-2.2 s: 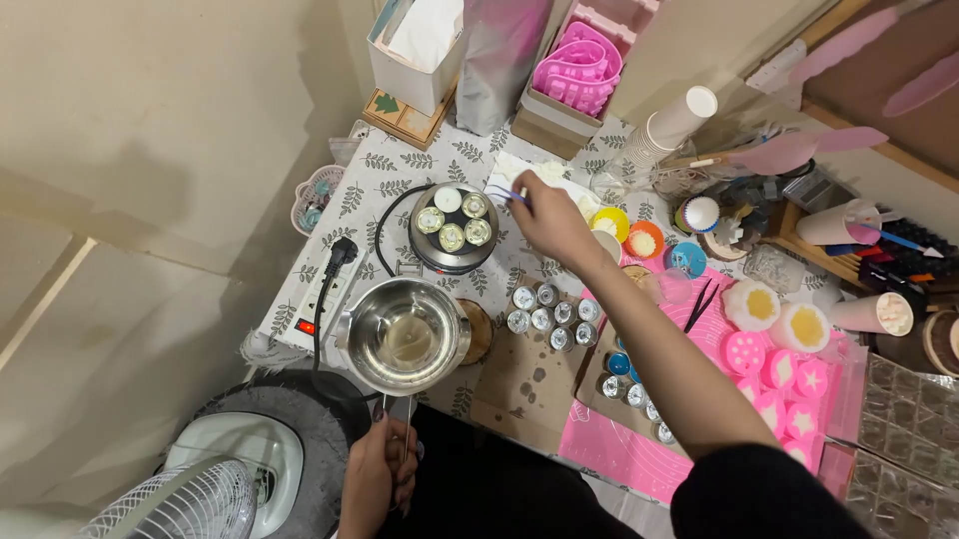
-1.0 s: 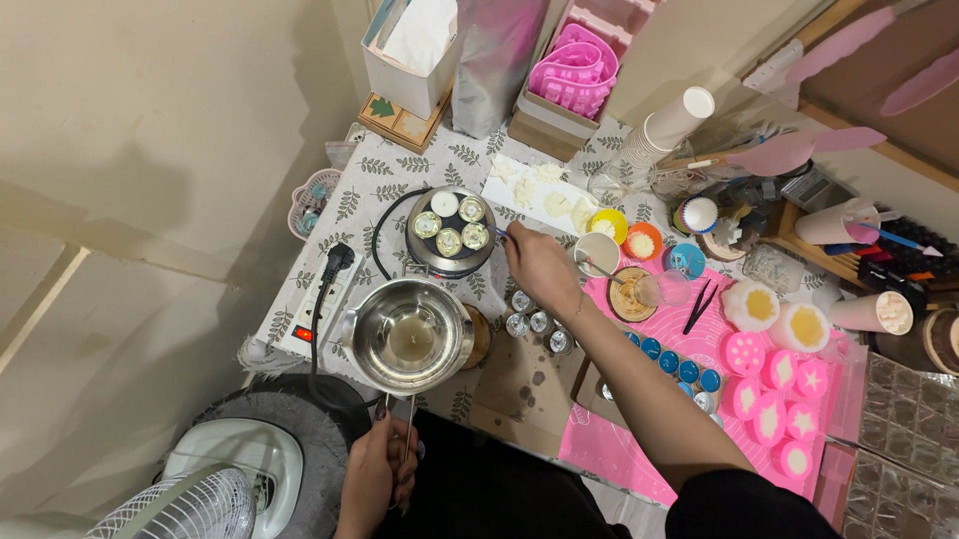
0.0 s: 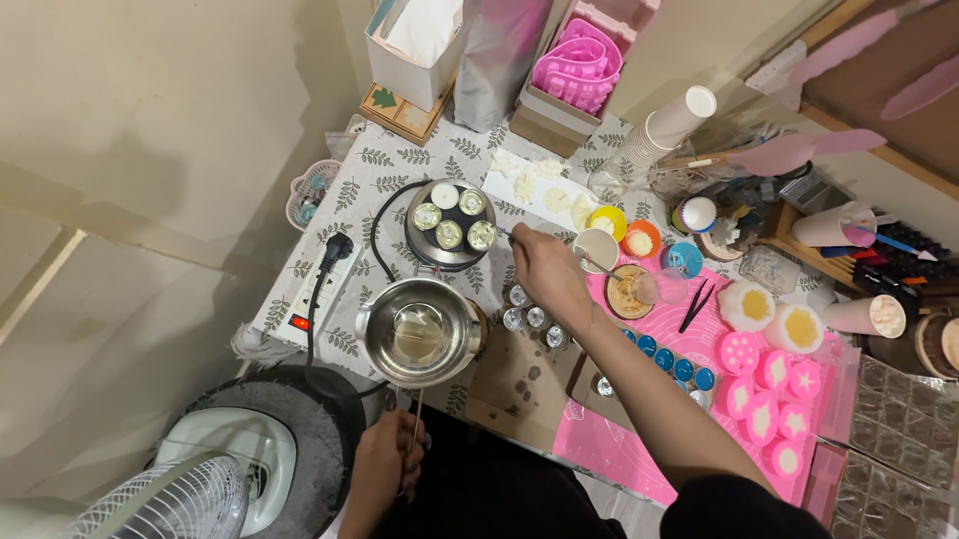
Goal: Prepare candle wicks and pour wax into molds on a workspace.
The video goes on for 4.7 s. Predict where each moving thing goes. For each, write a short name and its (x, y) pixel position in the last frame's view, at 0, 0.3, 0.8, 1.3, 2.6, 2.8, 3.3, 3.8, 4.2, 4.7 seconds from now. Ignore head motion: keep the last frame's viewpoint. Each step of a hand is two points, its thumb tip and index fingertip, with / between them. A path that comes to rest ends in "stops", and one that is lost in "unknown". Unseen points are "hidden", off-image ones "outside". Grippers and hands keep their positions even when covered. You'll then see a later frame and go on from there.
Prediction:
steel melting pot with handle: (418, 332) (453, 327) (508, 322) (577, 322) (571, 300) (479, 314) (413, 317) (434, 323) (471, 304) (468, 347)
blue tweezers: (503, 232) (513, 298) (577, 315) (728, 265) (719, 249) (646, 289) (545, 356) (587, 370) (735, 519) outside
tealight tin with melted wax: (481, 235) (487, 297) (548, 316) (675, 256) (664, 243) (612, 276) (526, 344) stops
left hand: (393, 405)/(419, 439) (420, 400)/(443, 439) (456, 401)/(476, 448) (490, 407)/(512, 472) (492, 393)/(509, 448) (440, 410)/(463, 449) (386, 403)/(419, 433) (402, 407)/(429, 439) (433, 383)/(456, 417) (442, 423)/(465, 460)
right hand: (516, 246)/(519, 243) (526, 307)/(527, 299) (611, 334)/(603, 318) (800, 265)/(784, 275) (740, 272)/(742, 261) (657, 307)/(658, 300) (548, 363)/(552, 367) (584, 385)/(586, 386) (734, 533)/(725, 528) outside

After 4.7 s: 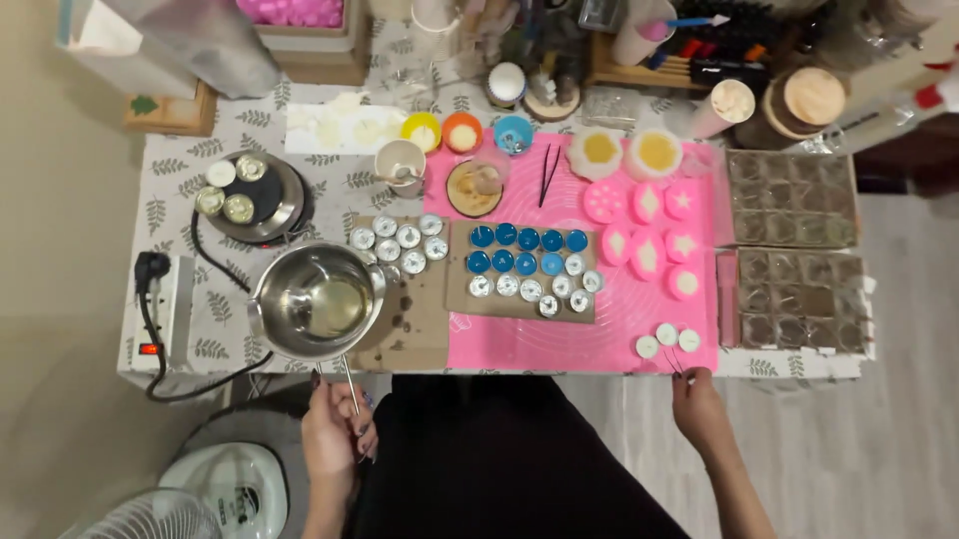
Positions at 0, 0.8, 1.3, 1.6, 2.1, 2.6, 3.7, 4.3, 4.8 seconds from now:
steel melting pot with handle: (316, 301) (289, 288) (215, 351) (187, 345) (199, 315) (193, 317) (195, 314) (194, 309) (205, 280)
blue tweezers: (677, 367) (672, 356) (381, 239) (283, 211) (279, 197) (277, 165) (264, 162) (264, 163) (202, 156)
tealight tin with melted wax: (250, 168) (250, 168) (250, 168) (250, 168) (250, 168) (250, 168) (250, 168) (258, 174) (198, 174)
white tealight candle: (647, 346) (656, 347) (365, 240) (273, 215) (267, 200) (253, 196) stops
left hand: (319, 378)/(358, 400) (303, 371)/(340, 388) (246, 428)/(293, 435) (220, 427)/(269, 428) (216, 398)/(261, 403) (210, 400)/(253, 406) (209, 394)/(249, 409) (212, 390)/(247, 404) (215, 363)/(258, 381)
right hand: (675, 372)/(686, 373) (682, 364)/(681, 365) (399, 246)/(401, 243) (299, 217)/(297, 217) (294, 204)/(288, 199) (282, 160)/(296, 164) (273, 166)/(284, 165) (273, 166)/(280, 164) (223, 163)/(225, 157)

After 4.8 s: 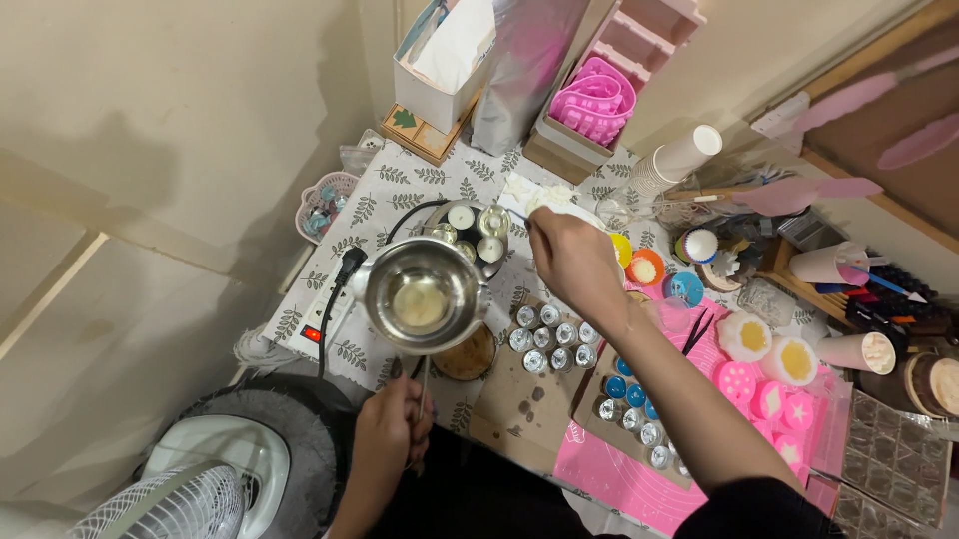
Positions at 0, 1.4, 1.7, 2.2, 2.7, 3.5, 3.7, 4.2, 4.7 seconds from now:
steel melting pot with handle: (424, 296) (577, 252) (575, 255) (534, 274) (444, 251) (488, 256) (515, 263) (527, 285) (499, 315)
blue tweezers: (518, 217) (717, 191) (685, 210) (659, 233) (573, 379) (677, 467) outside outside outside
tealight tin with melted wax: (493, 222) (661, 178) (632, 197) (628, 227) (557, 371) stops
left hand: (398, 375)/(424, 410) (499, 337)/(519, 395) (496, 336)/(515, 396) (476, 353)/(499, 398) (414, 337)/(439, 373) (443, 339)/(465, 373) (470, 337)/(489, 373) (479, 362)/(501, 400) (459, 388)/(485, 422)
right hand: (533, 231)/(535, 227) (772, 209)/(764, 200) (728, 224)/(723, 219) (670, 260)/(671, 256) (576, 387)/(577, 391) (673, 469)/(666, 467) outside outside outside

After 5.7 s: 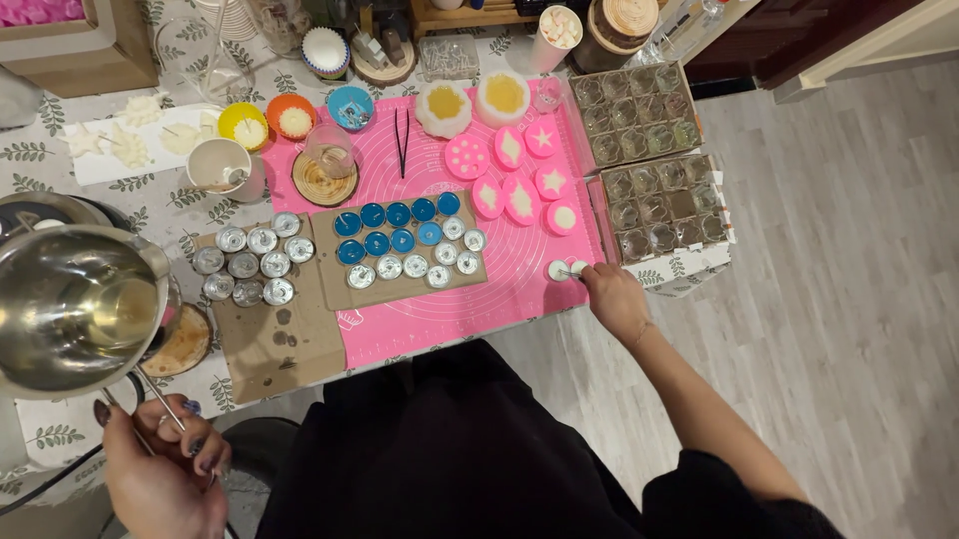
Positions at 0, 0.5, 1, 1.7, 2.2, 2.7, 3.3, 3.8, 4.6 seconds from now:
steel melting pot with handle: (72, 311) (73, 319) outside outside outside outside outside outside outside
blue tweezers: (575, 274) (571, 274) (336, 207) (37, 211) (35, 214) (62, 212) (73, 236) outside (3, 258)
white tealight candle: (559, 269) (554, 267) (310, 210) (29, 220) (29, 223) (15, 220) stops
left hand: (110, 411)/(178, 414) (120, 418)/(183, 418) (70, 524)/(145, 503) outside/(52, 538) outside/(24, 517) outside/(23, 511) outside/(40, 505) outside/(63, 512) (1, 531)/(71, 512)
right hand: (588, 280)/(588, 278) (583, 274)/(581, 278) (348, 206)/(355, 206) (45, 205)/(66, 204) (45, 208)/(69, 207) (64, 201)/(98, 203) (88, 243)/(98, 230) (20, 250)/(11, 243) (19, 254)/(31, 250)

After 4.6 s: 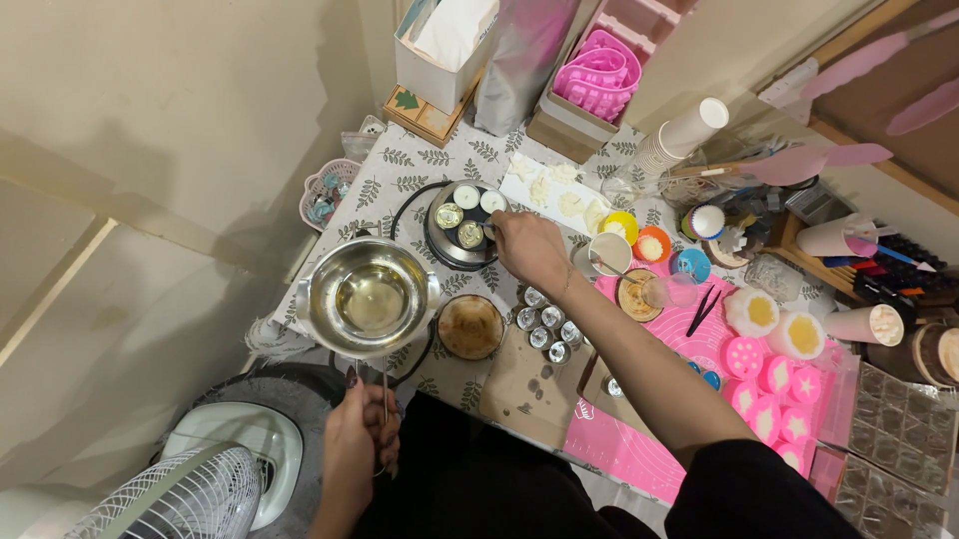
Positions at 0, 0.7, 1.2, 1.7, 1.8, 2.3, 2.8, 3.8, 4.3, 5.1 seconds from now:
steel melting pot with handle: (367, 296) (461, 280) (516, 258) (568, 262) (577, 265) (590, 268) (561, 268) (460, 253) (454, 237) (576, 298)
blue tweezers: (487, 225) (513, 252) (588, 236) (692, 191) (708, 190) (730, 199) (704, 195) (598, 363) (654, 415) outside
tealight tin with melted wax: (470, 234) (486, 262) (555, 229) (644, 173) (657, 170) (677, 176) (663, 178) (582, 352) (579, 361) (579, 361)
left hand: (355, 382)/(389, 406) (432, 359)/(457, 399) (461, 344)/(486, 392) (492, 347)/(510, 400) (496, 352)/(517, 407) (507, 355)/(528, 415) (488, 360)/(508, 409) (409, 340)/(432, 383) (396, 325)/(420, 364) (520, 374)/(540, 414)
right hand: (498, 230)/(500, 231) (526, 279)/(533, 271) (606, 264)/(607, 256) (729, 212)/(726, 208) (749, 206)/(746, 205) (785, 210)/(770, 214) (714, 223)/(713, 214) (599, 369)/(598, 372) (651, 412)/(648, 412) outside

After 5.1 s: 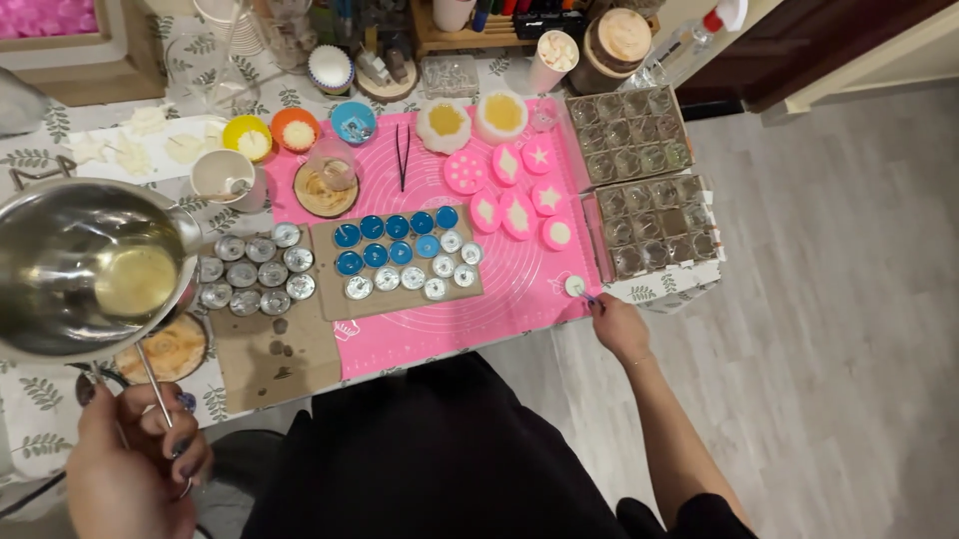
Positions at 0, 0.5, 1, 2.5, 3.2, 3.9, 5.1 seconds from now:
steel melting pot with handle: (87, 271) outside outside outside outside outside outside
blue tweezers: (590, 301) (580, 278) (145, 279) (16, 251) outside outside outside
white tealight candle: (575, 286) (558, 269) (103, 289) (13, 290) (13, 290) (13, 290) hidden
left hand: (103, 390)/(175, 401) (56, 480)/(142, 473) outside outside outside outside/(34, 510) outside
right hand: (596, 302)/(599, 302) (587, 283)/(583, 281) (163, 276)/(170, 274) (29, 250)/(59, 243) (7, 267)/(48, 266) outside/(31, 261) outside

